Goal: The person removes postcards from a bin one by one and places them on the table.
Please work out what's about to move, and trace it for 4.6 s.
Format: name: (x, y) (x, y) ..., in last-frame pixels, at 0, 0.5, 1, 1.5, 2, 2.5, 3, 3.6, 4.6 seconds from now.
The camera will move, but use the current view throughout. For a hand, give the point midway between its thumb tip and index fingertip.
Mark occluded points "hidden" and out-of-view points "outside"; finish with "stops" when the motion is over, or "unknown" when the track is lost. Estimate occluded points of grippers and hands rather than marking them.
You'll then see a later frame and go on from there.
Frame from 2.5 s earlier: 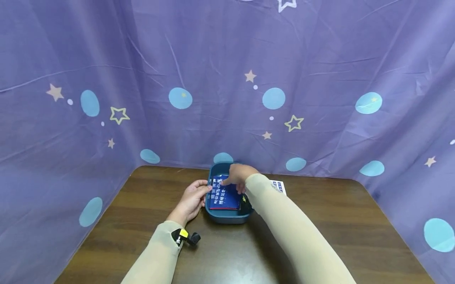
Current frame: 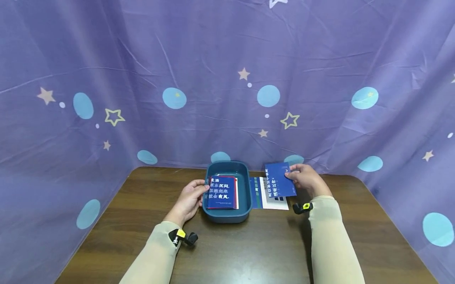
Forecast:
blue postcard with bold white Chinese text: (280, 180) (274, 192) (274, 193) (271, 192) (271, 192) (271, 192) (271, 192) (271, 192) hidden
blue postcard with four lines of Chinese text: (221, 192) (221, 192) (221, 192) (221, 192) (221, 192) (221, 194) (225, 189) (248, 174) (276, 189)
right hand: (280, 174) (278, 187) (276, 183) (247, 172) (217, 175) (217, 186) (224, 173) (250, 163) (280, 182)

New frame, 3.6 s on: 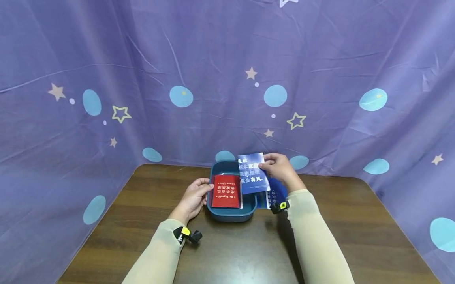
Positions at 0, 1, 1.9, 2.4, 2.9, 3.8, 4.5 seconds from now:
blue postcard with four lines of Chinese text: (254, 174) (282, 190) (279, 193) stops
red Be Myself postcard: (226, 191) (226, 191) (226, 191) (226, 191) (226, 192) (229, 185) (260, 175)
right hand: (255, 163) (284, 182) (279, 178) (240, 173) (221, 182) (226, 174) (261, 168)

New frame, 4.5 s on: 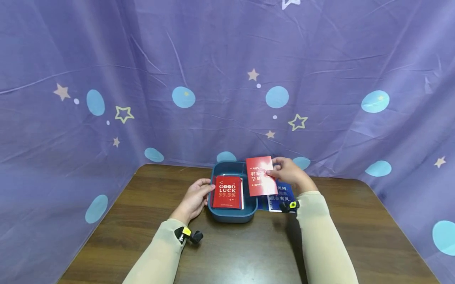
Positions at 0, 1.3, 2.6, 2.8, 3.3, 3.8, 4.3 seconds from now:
red Be Myself postcard: (262, 176) (286, 195) (283, 197) stops
right hand: (262, 169) (289, 193) (245, 178) (234, 178) (223, 184) (225, 188) (227, 175)

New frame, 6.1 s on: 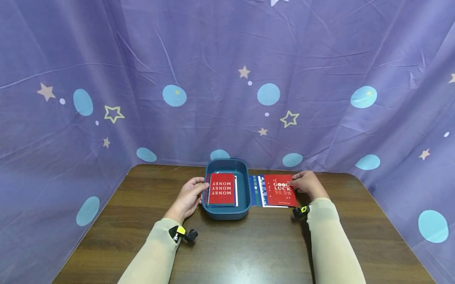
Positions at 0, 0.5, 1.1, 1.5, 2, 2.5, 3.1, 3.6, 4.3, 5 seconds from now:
red MONEY postcard: (222, 189) (222, 189) (222, 189) (222, 189) (222, 188) (221, 191) (222, 188) (247, 174) (288, 184) (286, 189)
right hand: (286, 182) (285, 184) (283, 178) (250, 170) (217, 173) (215, 182) (219, 173) (249, 165) (288, 177) (287, 185)

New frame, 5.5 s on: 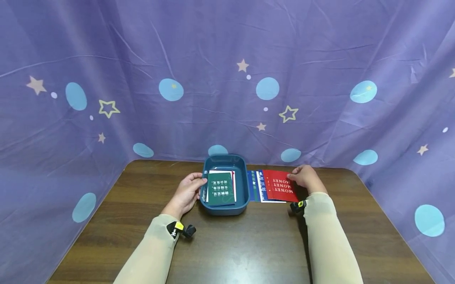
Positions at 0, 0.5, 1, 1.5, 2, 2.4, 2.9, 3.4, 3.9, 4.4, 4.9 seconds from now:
green postcard with white text: (221, 189) (221, 189) (221, 189) (218, 189) (221, 186) (228, 174) (264, 171) (290, 175) (287, 183) stops
right hand: (285, 177) (253, 169) (217, 171) (215, 177) (220, 177) (228, 160) (266, 160) (290, 167) (288, 176) (289, 181) (268, 168)

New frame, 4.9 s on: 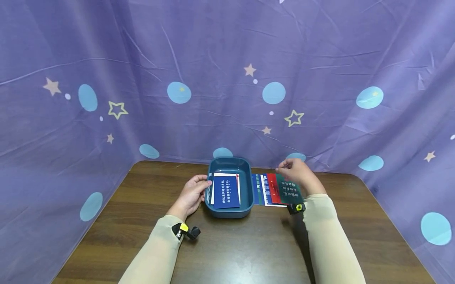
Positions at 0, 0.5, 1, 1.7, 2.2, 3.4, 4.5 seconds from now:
blue postcard with two lines of small text: (226, 192) (226, 192) (226, 192) (228, 187) (248, 174) (294, 186) (293, 192)
right hand: (273, 171) (228, 171) (218, 181) (224, 172) (247, 162) (294, 181) (271, 174)

